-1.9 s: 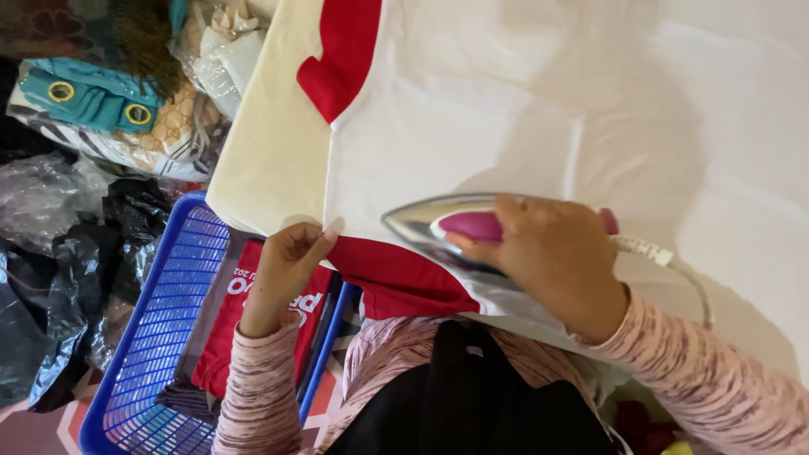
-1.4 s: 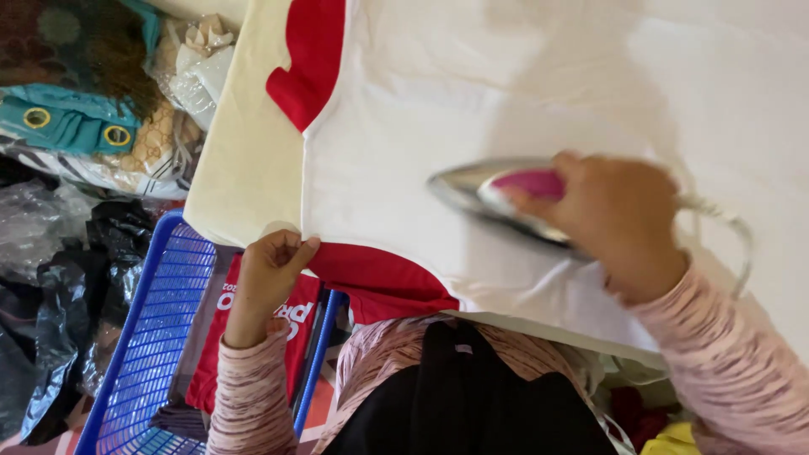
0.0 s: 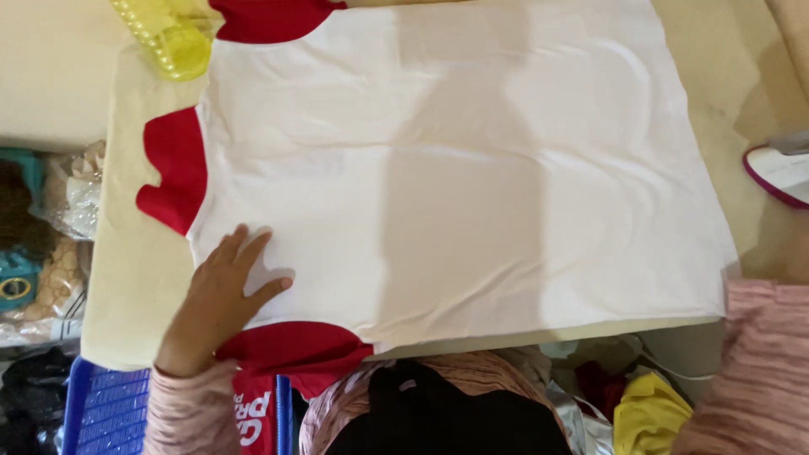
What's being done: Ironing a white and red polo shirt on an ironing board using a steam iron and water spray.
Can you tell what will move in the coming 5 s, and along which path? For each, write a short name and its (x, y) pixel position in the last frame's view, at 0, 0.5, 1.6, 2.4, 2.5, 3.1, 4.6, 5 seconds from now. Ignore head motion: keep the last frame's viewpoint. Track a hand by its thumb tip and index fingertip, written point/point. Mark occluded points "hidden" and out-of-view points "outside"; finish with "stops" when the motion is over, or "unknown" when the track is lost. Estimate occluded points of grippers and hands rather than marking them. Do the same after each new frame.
white and magenta steam iron: hidden hidden hidden hidden hidden hidden (641, 191) (519, 237)
white and red polo shirt: (436, 177) (436, 177) (436, 187) (420, 157) (420, 157) (445, 164) stops
left hand: (290, 277)/(268, 231) (234, 120)/(210, 101) (179, 61)/(186, 67) (281, 112)/(269, 115) (320, 159)/(313, 173) (369, 315)/(373, 316) (300, 289)/(287, 262) (293, 284)/(279, 258)

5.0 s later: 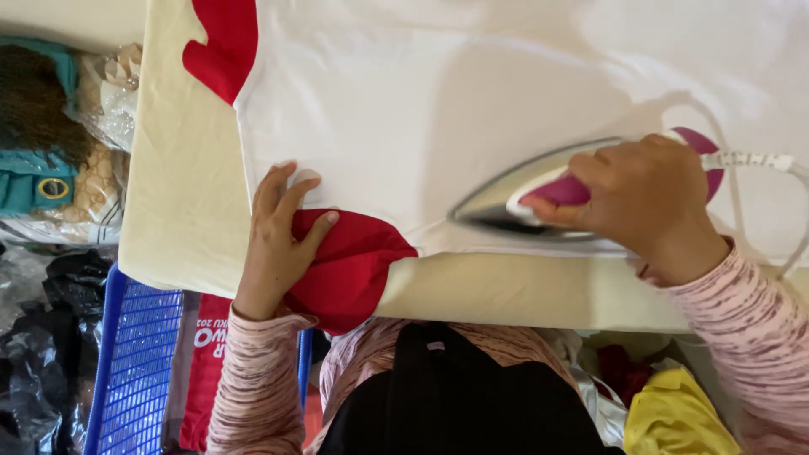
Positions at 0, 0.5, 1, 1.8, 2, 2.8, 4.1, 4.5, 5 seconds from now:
white and magenta steam iron: (584, 190) (568, 194) (564, 194) (553, 183) (557, 194) (538, 197) (554, 198) (528, 194) (539, 207)
left hand: (330, 212)/(317, 182) (346, 223)/(334, 204) (392, 269)/(401, 269) (393, 274)/(400, 275) (392, 277)/(399, 275) (391, 288)/(386, 281) (389, 294)/(385, 287) (395, 297)/(385, 290) (383, 300)/(373, 293)
right hand: (526, 203)/(604, 199) (511, 208)/(587, 207) (509, 216)/(575, 201) (495, 189)/(569, 192) (495, 216)/(563, 202) (482, 228)/(551, 211) (498, 225)/(562, 207) (470, 208)/(544, 205) (476, 216)/(557, 223)

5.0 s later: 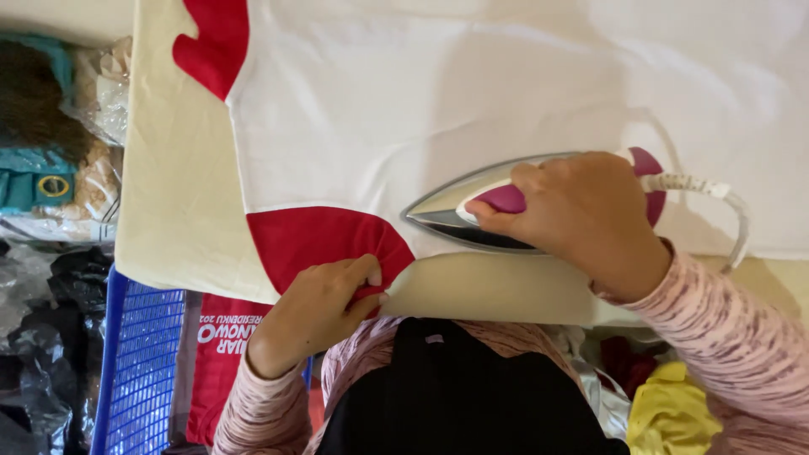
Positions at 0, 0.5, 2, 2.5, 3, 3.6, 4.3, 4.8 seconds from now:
white and magenta steam iron: (533, 202) (676, 217) (781, 211) (784, 230) outside outside outside (740, 206)
white and red polo shirt: (506, 91) (540, 87) stops
left hand: (378, 298)/(368, 291) (391, 291)/(382, 254) (447, 242)/(461, 191) (447, 243)/(461, 189) (448, 242)/(462, 189) (448, 244)/(464, 193) (443, 242)/(465, 197) (441, 243)/(461, 196)
right hand: (470, 212)/(551, 218) (609, 218)/(685, 237) (711, 205)/(785, 221) (718, 230)/(802, 238) (776, 170)/outside outside outside (691, 204)/(738, 208)

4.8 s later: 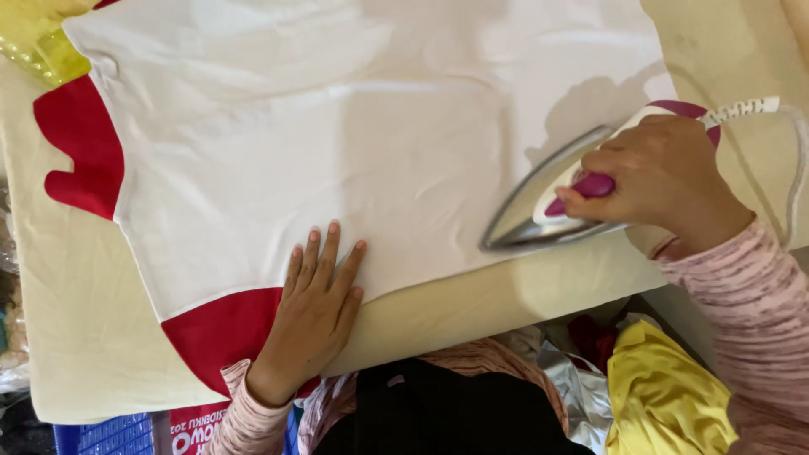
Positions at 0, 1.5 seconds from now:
white and magenta steam iron: (599, 179) (523, 190)
left hand: (356, 291)/(361, 242) (314, 298)/(311, 257)
right hand: (559, 190)/(602, 180) (486, 200)/(526, 195)

